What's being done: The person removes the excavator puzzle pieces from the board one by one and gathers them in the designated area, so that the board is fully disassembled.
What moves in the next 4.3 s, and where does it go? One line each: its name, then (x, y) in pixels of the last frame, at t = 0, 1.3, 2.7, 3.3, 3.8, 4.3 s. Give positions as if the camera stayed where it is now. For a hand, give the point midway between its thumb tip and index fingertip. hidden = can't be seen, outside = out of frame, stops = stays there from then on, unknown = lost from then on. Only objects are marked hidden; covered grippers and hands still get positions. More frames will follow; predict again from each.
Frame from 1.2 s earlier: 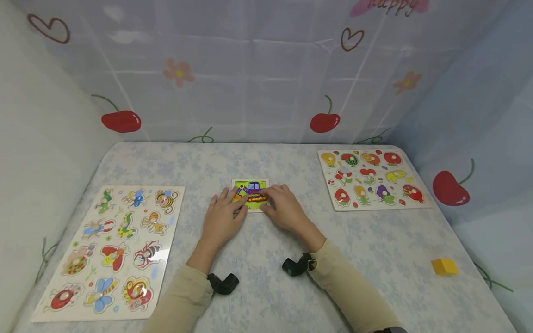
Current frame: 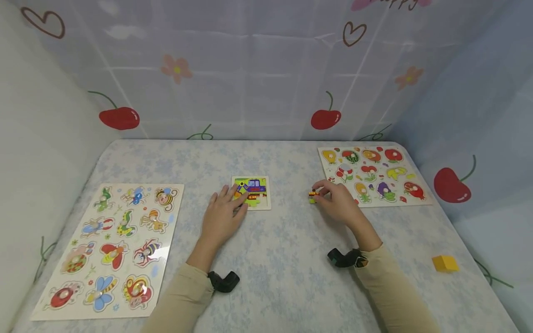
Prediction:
green edge puzzle piece with dark track section: (252, 201) (252, 201) (251, 200) (270, 196) (287, 194) (290, 195)
right hand: (316, 194) (298, 191) (256, 202) (278, 195) (295, 193) (298, 193)

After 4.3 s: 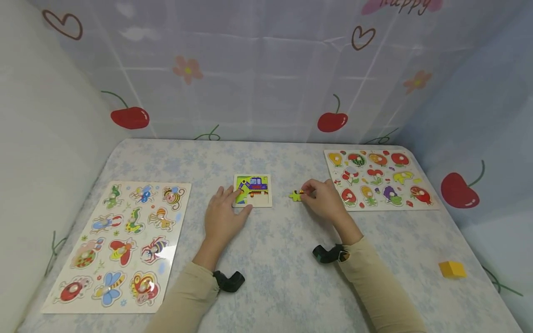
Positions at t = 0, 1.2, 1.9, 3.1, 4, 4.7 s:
green corner puzzle piece with orange and blue patches: (241, 199) (241, 199) (238, 196) (258, 193) (279, 194) hidden
left hand: (247, 198) (238, 196) (236, 196) unknown
right hand: (304, 195) (273, 192) (243, 194) (261, 190) (282, 193) (275, 188)

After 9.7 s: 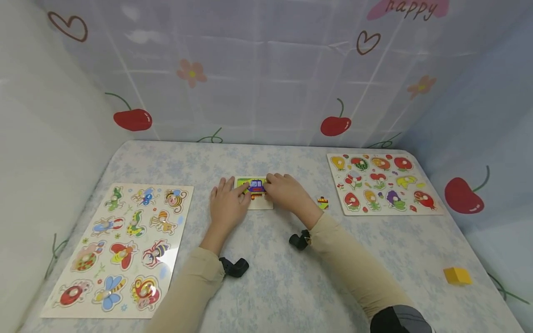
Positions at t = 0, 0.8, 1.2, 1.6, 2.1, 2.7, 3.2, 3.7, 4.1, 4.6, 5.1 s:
puzzle piece with purple and red stripes: (262, 191) hidden hidden hidden hidden (264, 191) (264, 191) (272, 187) (306, 180) (321, 182) (320, 184)
right hand: (269, 192) (272, 190) (271, 191) (272, 191) (271, 192) (268, 195) (269, 195) (275, 189) (308, 180) (323, 182) (325, 184)

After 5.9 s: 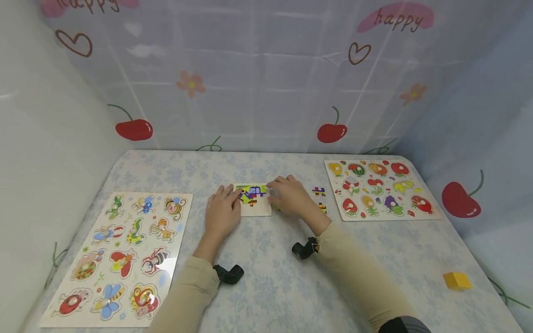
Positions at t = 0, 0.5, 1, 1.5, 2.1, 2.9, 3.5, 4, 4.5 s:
right hand: (270, 193) (254, 198) (257, 202) (259, 206) (260, 204) (253, 196) stops

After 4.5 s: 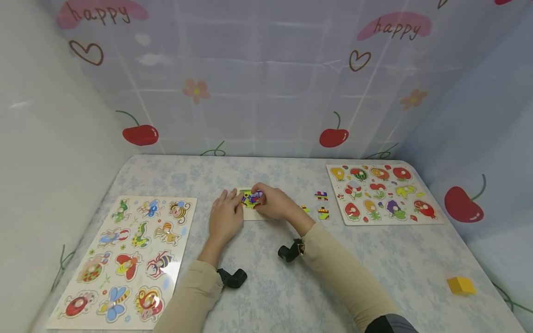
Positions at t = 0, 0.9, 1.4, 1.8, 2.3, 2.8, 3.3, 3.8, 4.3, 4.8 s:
purple puzzle piece with red tab: (255, 199) (288, 189) (301, 189) stops
right hand: (255, 201) (289, 187) (302, 187) (303, 190) (291, 190) (267, 199) (256, 204) (252, 205) stops

